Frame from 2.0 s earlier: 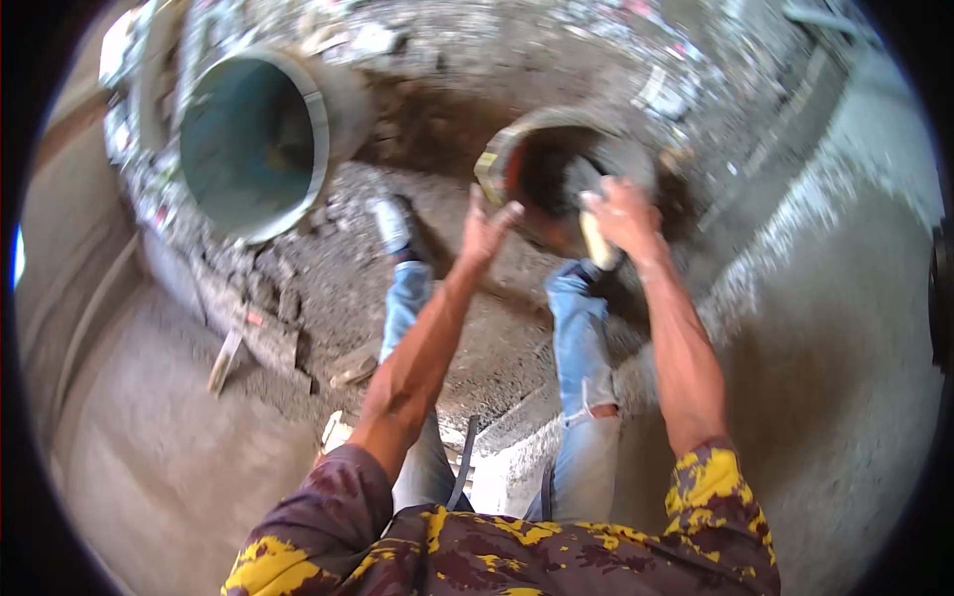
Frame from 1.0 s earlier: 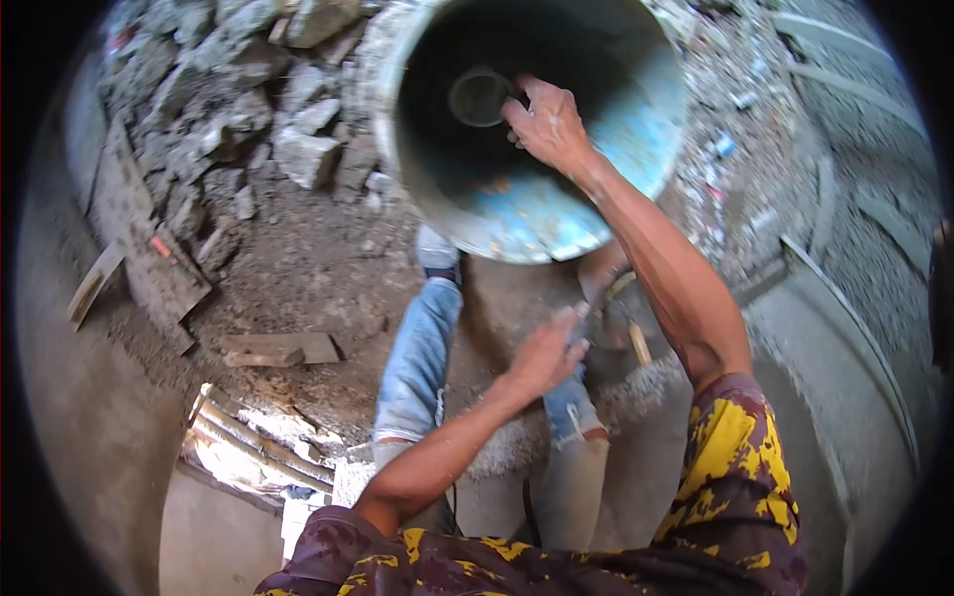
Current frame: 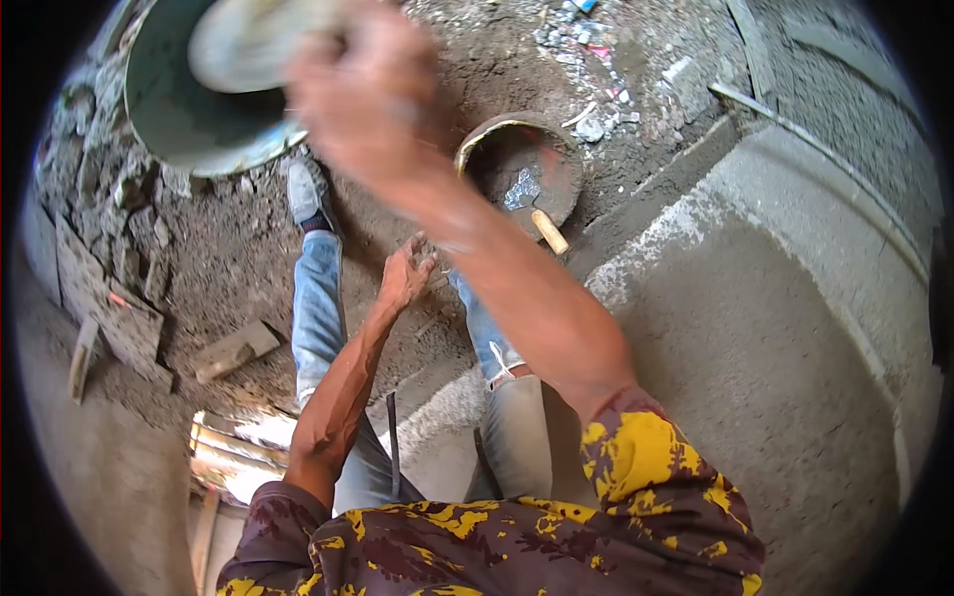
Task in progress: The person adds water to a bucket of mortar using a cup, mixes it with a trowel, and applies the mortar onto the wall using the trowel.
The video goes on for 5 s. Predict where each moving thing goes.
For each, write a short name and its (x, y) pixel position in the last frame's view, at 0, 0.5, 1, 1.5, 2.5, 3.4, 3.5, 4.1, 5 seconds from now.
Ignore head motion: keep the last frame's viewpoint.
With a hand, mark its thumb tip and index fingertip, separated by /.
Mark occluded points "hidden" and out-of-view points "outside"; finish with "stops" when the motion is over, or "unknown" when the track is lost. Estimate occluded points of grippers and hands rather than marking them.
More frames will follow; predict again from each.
mortar-caked orange bucket: (520, 176) (507, 175) (515, 184) (501, 189) (500, 172) (462, 259) (449, 274) (462, 435) (501, 511)
wooden-handled trowel: (535, 209) (529, 199) (558, 198) (508, 218) (527, 191) (524, 230) (477, 284) (460, 397) (501, 478)
translucent plastic cup: (261, 39) (260, 61) hidden hidden hidden hidden hidden hidden hidden
left hand: (432, 258)/(425, 234) (476, 169)/(465, 150) (480, 198)/(479, 197) (464, 200)/(464, 193) (470, 204)/(469, 191) (364, 316)/(374, 289) (350, 342)/(362, 314) (352, 499)/(354, 497) (451, 577)/(467, 567)
right hand: (311, 43)/(321, 50) (533, 221)/(543, 211) (566, 200)/(566, 198) (500, 228)/(503, 231) (547, 216)/(547, 212) (497, 281)/(501, 270) (470, 318)/(475, 312) (457, 442)/(467, 429) (485, 494)/(491, 477)

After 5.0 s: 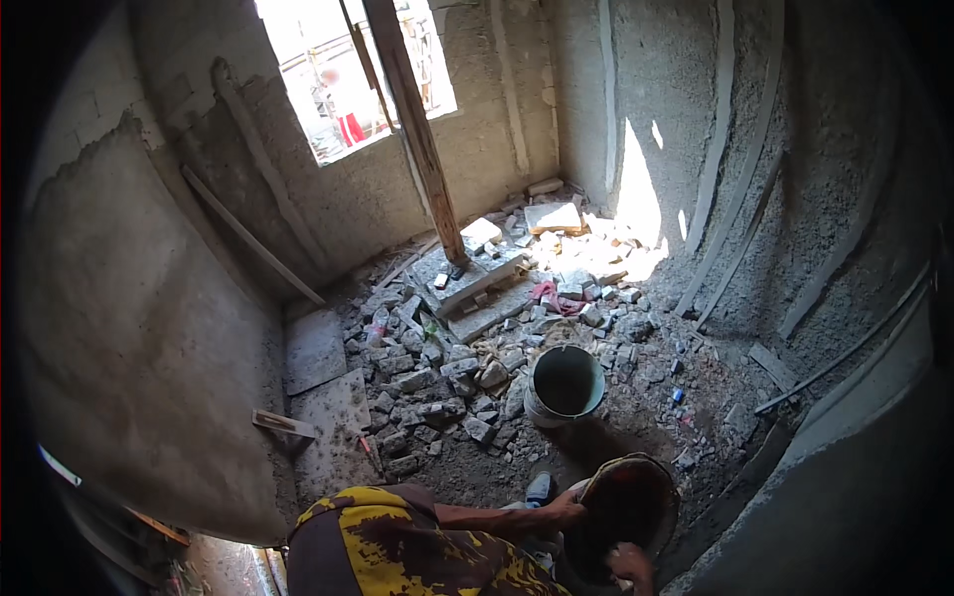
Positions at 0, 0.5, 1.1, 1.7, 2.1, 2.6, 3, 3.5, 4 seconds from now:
mortar-caked orange bucket: (622, 519) (608, 503) (611, 509) (624, 495) (657, 485) (678, 459) (674, 431) (680, 419) (698, 425)
wooden-handled trowel: (616, 569) (617, 530) (610, 561) (624, 538) (632, 525) (656, 488) (691, 461) (705, 439) (656, 471)
left hand: (592, 511)/(606, 494) (579, 499)/(593, 483) (579, 508)/(593, 480) (579, 488)/(583, 486) (618, 466)/(619, 468) (645, 431)/(649, 435) (650, 409)/(654, 413) (652, 401)/(663, 398) (665, 410)/(672, 410)
right hand: (605, 561)/(611, 558) (618, 537)/(623, 528) (595, 549)/(597, 554) (603, 546)/(605, 550) (651, 516)/(643, 516) (643, 492)/(641, 498) (672, 482)/(671, 483) (689, 461)/(694, 460) (657, 454)/(647, 454)

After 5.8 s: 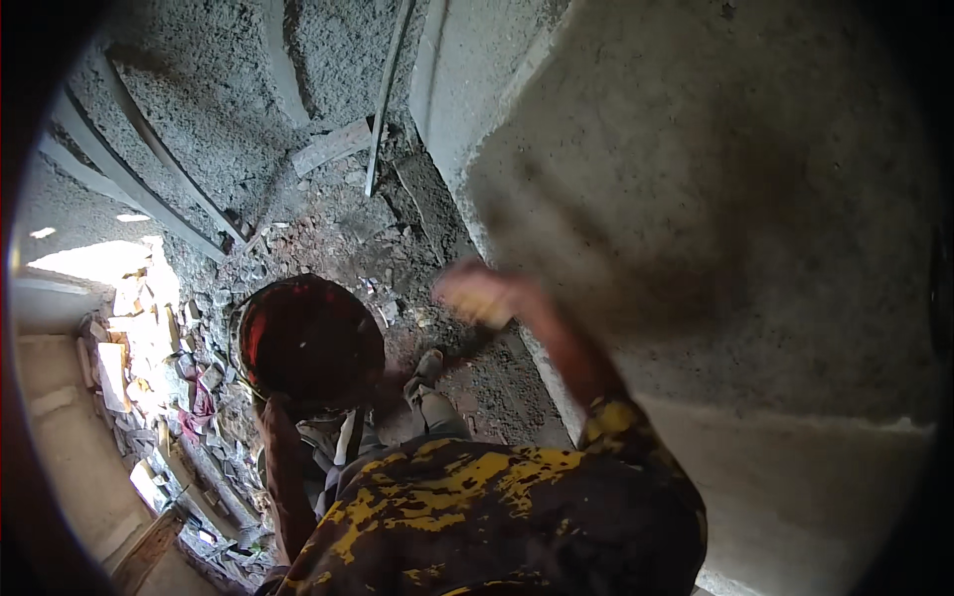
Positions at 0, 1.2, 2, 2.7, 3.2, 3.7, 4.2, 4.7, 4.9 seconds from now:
mortar-caked orange bucket: (310, 346) (315, 326) (331, 357) (390, 385) (365, 389) (355, 380) (342, 376) (277, 374) (298, 379)
wooden-handled trowel: (465, 298) (567, 217) (347, 380) (457, 347) (392, 408) (573, 341) (368, 398) (580, 177) (362, 337)
left hand: (279, 388)/(284, 382) (285, 374)/(282, 359) (286, 397)/(285, 385) (347, 416)/(341, 400) (326, 421)/(323, 406) (316, 413)/(313, 396) (300, 412)/(296, 403) (248, 411)/(241, 392) (264, 411)/(261, 389)
right hand: (468, 272)/(457, 283) (573, 267)/(568, 249) (381, 408)/(386, 396) (484, 380)/(489, 376) (437, 432)/(436, 424) (575, 404)/(582, 397) (407, 425)/(411, 414) (582, 247)/(586, 251) (407, 367)/(412, 352)

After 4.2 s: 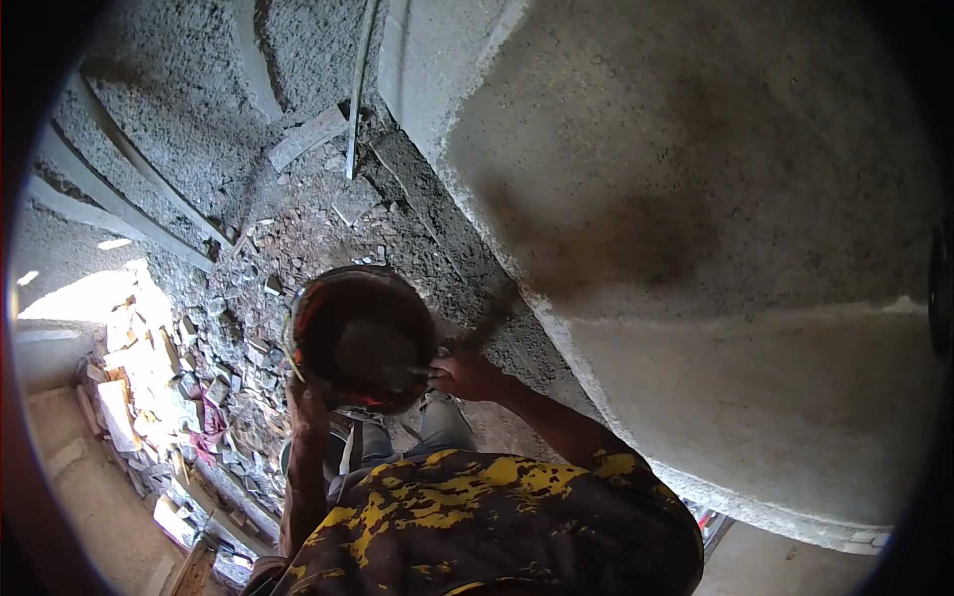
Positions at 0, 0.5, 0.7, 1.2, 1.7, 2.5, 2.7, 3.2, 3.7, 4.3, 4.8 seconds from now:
mortar-caked orange bucket: (362, 340) (293, 353) (316, 354) (352, 380) (437, 402) (468, 433) (459, 442) (465, 471) (453, 477) (473, 462) (431, 479)
wooden-handled trowel: (391, 359) (569, 104) (380, 291) (385, 402) (627, 319) (737, 282) (666, 350) (462, 465) (748, 345) (494, 464) (691, 297)
left hand: (323, 386)/(318, 378) (268, 398)/(258, 380) (285, 395)/(278, 373) (313, 424)/(307, 406) (408, 441)/(401, 426) (434, 476)/(435, 469) (431, 481)/(428, 468) (431, 512)/(427, 498) (433, 521)/(420, 502) (446, 502)/(438, 488) (416, 516)/(405, 501)
right hand: (436, 379)/(437, 368) (581, 164)/(584, 170) (429, 313)/(431, 298) (439, 409)/(431, 401) (649, 369)/(651, 358) (726, 331)/(717, 328) (678, 398)/(679, 389) (496, 475)/(494, 469) (725, 388)/(719, 386) (530, 470)/(529, 462) (687, 354)/(688, 344)

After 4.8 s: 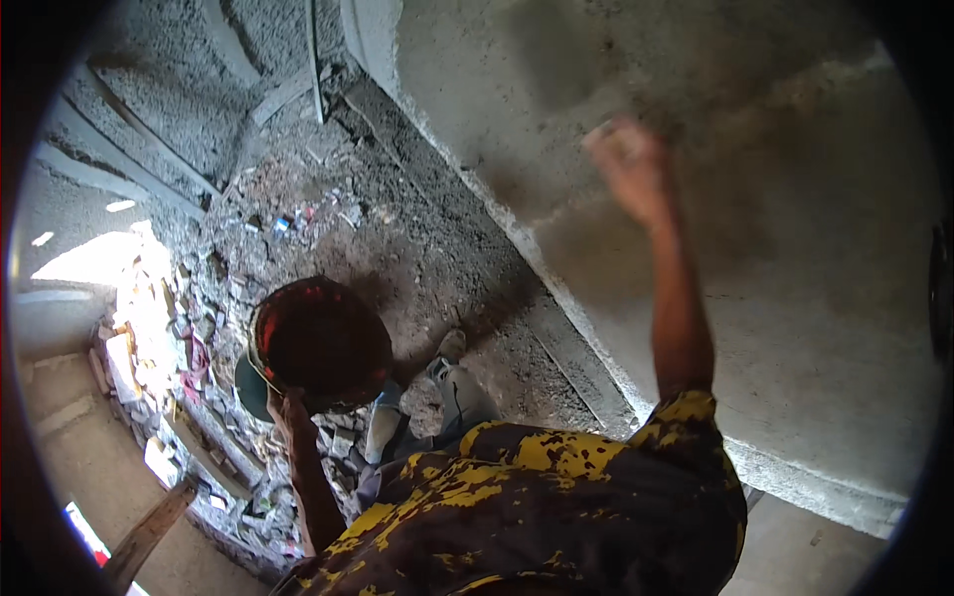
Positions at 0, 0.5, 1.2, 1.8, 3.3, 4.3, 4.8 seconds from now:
mortar-caked orange bucket: (320, 346) (377, 335) (369, 338) (341, 325) (268, 296) (362, 188) (225, 178)
wooden-handled trowel: (563, 77) (402, 348) (641, 178) (349, 345) (481, 162) (364, 220) (662, 27)
left hand: (298, 385)/(292, 367) (334, 376)/(332, 355) (330, 376)/(326, 354) (293, 376)/(291, 363) (241, 361)/(239, 354) (305, 231)/(304, 219) (186, 206)/(191, 201)
right hand: (589, 153)/(596, 149) (426, 363)/(431, 356) (672, 269)/(676, 265) (401, 351)/(406, 346) (455, 146)/(453, 161) (391, 235)/(396, 225) (629, 16)/(628, 24)

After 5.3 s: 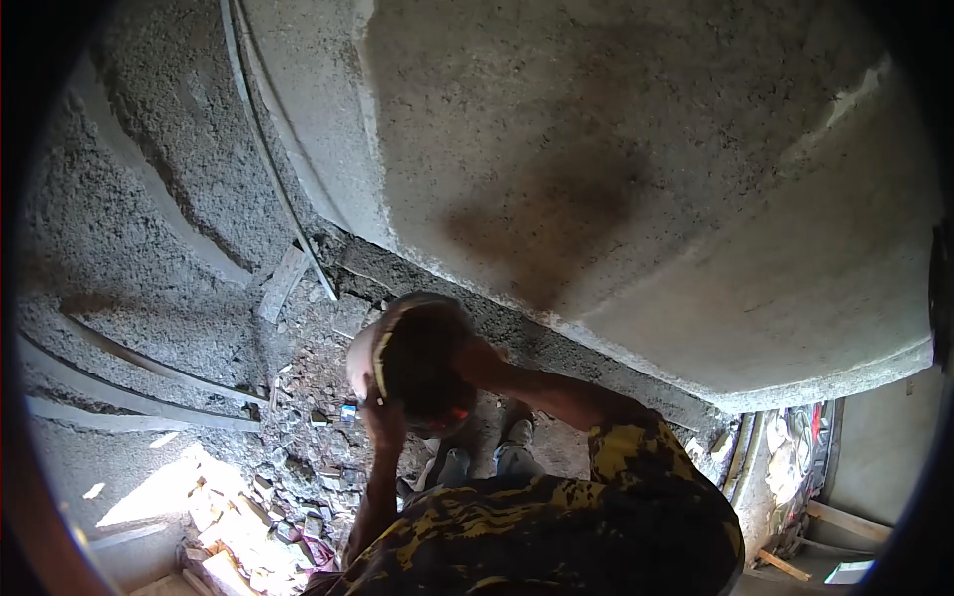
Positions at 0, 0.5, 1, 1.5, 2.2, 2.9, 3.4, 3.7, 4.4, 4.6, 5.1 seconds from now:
mortar-caked orange bucket: (414, 365) (385, 394) (453, 400) (541, 373) (309, 404) (410, 315) (438, 300) (470, 293) (518, 298) (519, 305) (466, 314)
wooden-handled trowel: (553, 280) (415, 367) (590, 297) (593, 207) (582, 59) (433, 339) hidden hidden hidden (543, 277) (463, 340)
left hand: (390, 401)/(377, 377) (354, 441)/(346, 435) (423, 448)/(412, 435) (497, 409)/(485, 385) (300, 453)/(294, 445) (372, 344)/(372, 325) (410, 333)/(394, 301) (445, 338)/(427, 308) (500, 340)/(475, 322) (504, 342)/(479, 322) (429, 363)/(426, 353)
right hand: (461, 365)/(461, 361) (487, 357)/(486, 354) (634, 335)/(632, 327) (539, 402)/(538, 396) (569, 66)/(572, 74) (431, 326)/(433, 317) (476, 301)/(476, 298) (503, 311)/(506, 314) (524, 341)/(525, 338) (545, 301)/(545, 300) (498, 358)/(489, 346)

